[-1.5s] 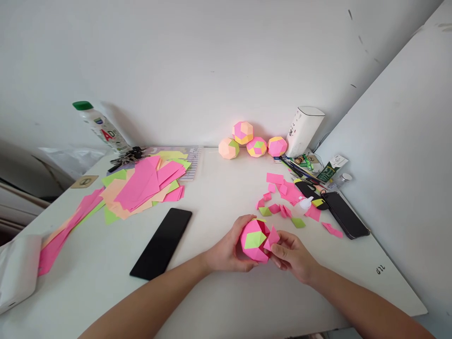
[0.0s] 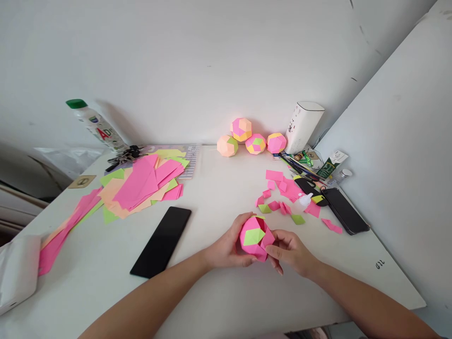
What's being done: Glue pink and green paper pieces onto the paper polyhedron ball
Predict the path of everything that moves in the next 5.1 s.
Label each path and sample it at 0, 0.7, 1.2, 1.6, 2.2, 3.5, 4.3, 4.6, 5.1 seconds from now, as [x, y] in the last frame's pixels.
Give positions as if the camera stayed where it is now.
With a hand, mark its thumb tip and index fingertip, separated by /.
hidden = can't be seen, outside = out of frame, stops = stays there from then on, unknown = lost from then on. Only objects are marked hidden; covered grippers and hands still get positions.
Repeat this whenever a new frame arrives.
open pink and green paper ball: [254, 238] [255, 238] [255, 238] [255, 238] [252, 223] stops
folded pink paper piece: [268, 239] [269, 240] [268, 240] [269, 241] [271, 233] [267, 277] [261, 263] [262, 259] [260, 266]
clear glue bottle with nozzle: [303, 202] [303, 202] [303, 202] [303, 202] [303, 202] [303, 202] [314, 221] [308, 247] [302, 243]
left hand: [255, 262]/[256, 214] [256, 264]/[257, 214] [256, 263]/[257, 215] [256, 267]/[255, 213] [256, 247]/[240, 200] [279, 289]/[270, 289] [268, 263]/[265, 272] [269, 262]/[265, 269] [270, 263]/[267, 277]
right hand: [266, 247]/[266, 250] [268, 243]/[277, 250] [268, 242]/[276, 249] [270, 243]/[274, 248] [273, 231]/[276, 239] [292, 229]/[304, 240] [318, 231]/[313, 211] [318, 258]/[306, 239] [304, 247]/[303, 232]

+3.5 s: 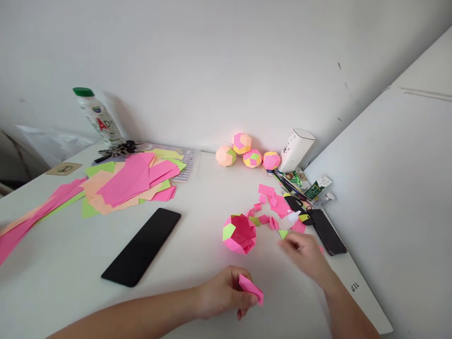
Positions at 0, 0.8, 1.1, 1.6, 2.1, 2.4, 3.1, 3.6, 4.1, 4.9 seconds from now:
folded pink paper piece: [251, 289] [247, 274] [248, 270] [246, 277] [246, 278] [247, 281] [246, 285] stops
clear glue bottle with nozzle: [290, 219] [298, 237] [291, 260] [285, 257] [284, 258] [283, 258] [283, 264] stops
left hand: [263, 301]/[253, 302] [255, 274]/[250, 283] [256, 273]/[250, 281] [257, 275]/[251, 289] [257, 277]/[255, 291] [257, 278]/[254, 291] [258, 283]/[251, 296] stops
right hand: [279, 243]/[288, 255] [302, 246]/[299, 227] [301, 270]/[292, 252] [290, 260]/[289, 246] [290, 262]/[287, 246] [289, 263]/[285, 248] [289, 270]/[285, 253] [289, 270]/[285, 253] [288, 269]/[285, 253] [289, 267]/[286, 252]

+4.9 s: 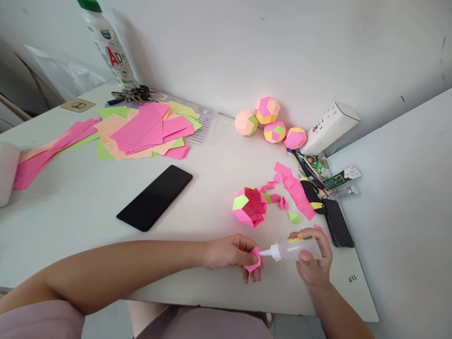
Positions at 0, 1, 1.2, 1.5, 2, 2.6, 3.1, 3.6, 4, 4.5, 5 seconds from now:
open pink and green paper ball: [250, 207] [250, 207] [250, 207] [250, 207] [250, 207] [250, 207] [251, 211] [254, 214] [258, 217] [260, 219] [262, 220]
folded pink paper piece: [254, 259] [255, 260] [255, 259] [255, 258] [256, 257] [243, 208] [228, 202] [234, 216] [245, 222] stops
clear glue bottle with nozzle: [295, 249] [296, 246] [296, 246] [296, 248] [296, 248] [309, 226] [292, 214] [293, 215] [296, 223] [290, 240] [291, 243]
left hand: [266, 260]/[257, 271] [265, 262]/[257, 271] [265, 262]/[257, 271] [264, 261]/[257, 271] [264, 258]/[256, 267] [241, 217]/[246, 221] [226, 206]/[226, 215] [231, 224]/[229, 232] [246, 228]/[246, 239] [249, 229]/[256, 237] [249, 228]/[254, 240]
right hand: [302, 253]/[299, 238] [303, 250]/[300, 235] [302, 249]/[299, 234] [306, 252]/[299, 236] [310, 248]/[297, 234] [326, 223]/[312, 213] [304, 205]/[299, 202] [304, 204]/[297, 204] [300, 220]/[303, 213] [283, 244]/[294, 230] [285, 247]/[294, 231]

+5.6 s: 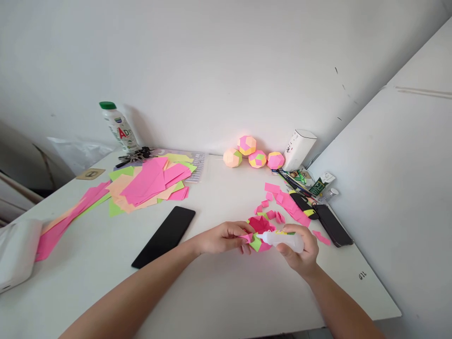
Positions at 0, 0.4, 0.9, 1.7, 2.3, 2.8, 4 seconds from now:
open pink and green paper ball: [260, 233] [261, 232] [259, 232] [251, 215] stops
folded pink paper piece: [247, 238] [247, 238] [246, 237] [235, 221] [232, 217] [246, 229] [259, 234]
clear glue bottle with nozzle: [283, 241] [283, 241] [286, 239] [285, 209] [280, 213] stops
left hand: [251, 241]/[256, 252] [250, 240]/[256, 252] [249, 240]/[254, 253] [239, 222]/[240, 232] [236, 218]/[231, 228] [249, 233]/[256, 238] [240, 222]/[241, 211]
right hand: [280, 246]/[284, 232] [279, 246]/[283, 232] [282, 243]/[285, 229] [281, 213]/[280, 209] [275, 219]/[281, 209] [284, 225]/[286, 216] [259, 239]/[257, 241]

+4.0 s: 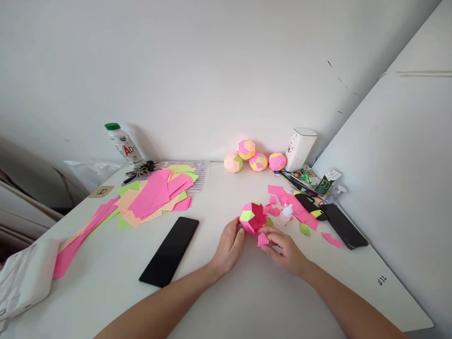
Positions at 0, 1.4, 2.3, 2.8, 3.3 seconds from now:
open pink and green paper ball: [253, 218] [252, 235] [256, 243] stops
folded pink paper piece: [263, 240] [265, 246] [265, 249] stops
left hand: [243, 228]/[244, 217] [243, 227]/[254, 223] stops

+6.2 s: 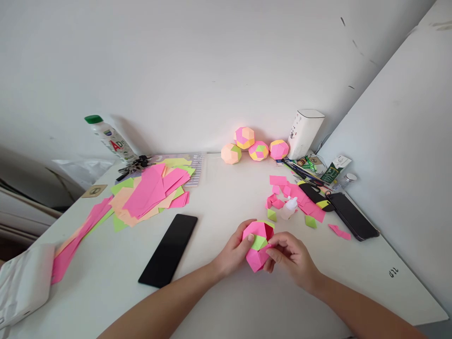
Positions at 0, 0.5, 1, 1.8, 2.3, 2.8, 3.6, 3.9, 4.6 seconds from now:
folded pink paper piece: [265, 253] [267, 256] [266, 260] [267, 263] [268, 261] [271, 253] [271, 247] [268, 243] [269, 247]
right hand: [269, 249]/[269, 249] [268, 252]/[273, 246] [266, 255]/[269, 260] [267, 252]/[272, 261] [269, 248]/[270, 257] [268, 249]/[271, 259] [268, 254]/[265, 257] [265, 253]/[263, 255] [265, 257]/[272, 263]

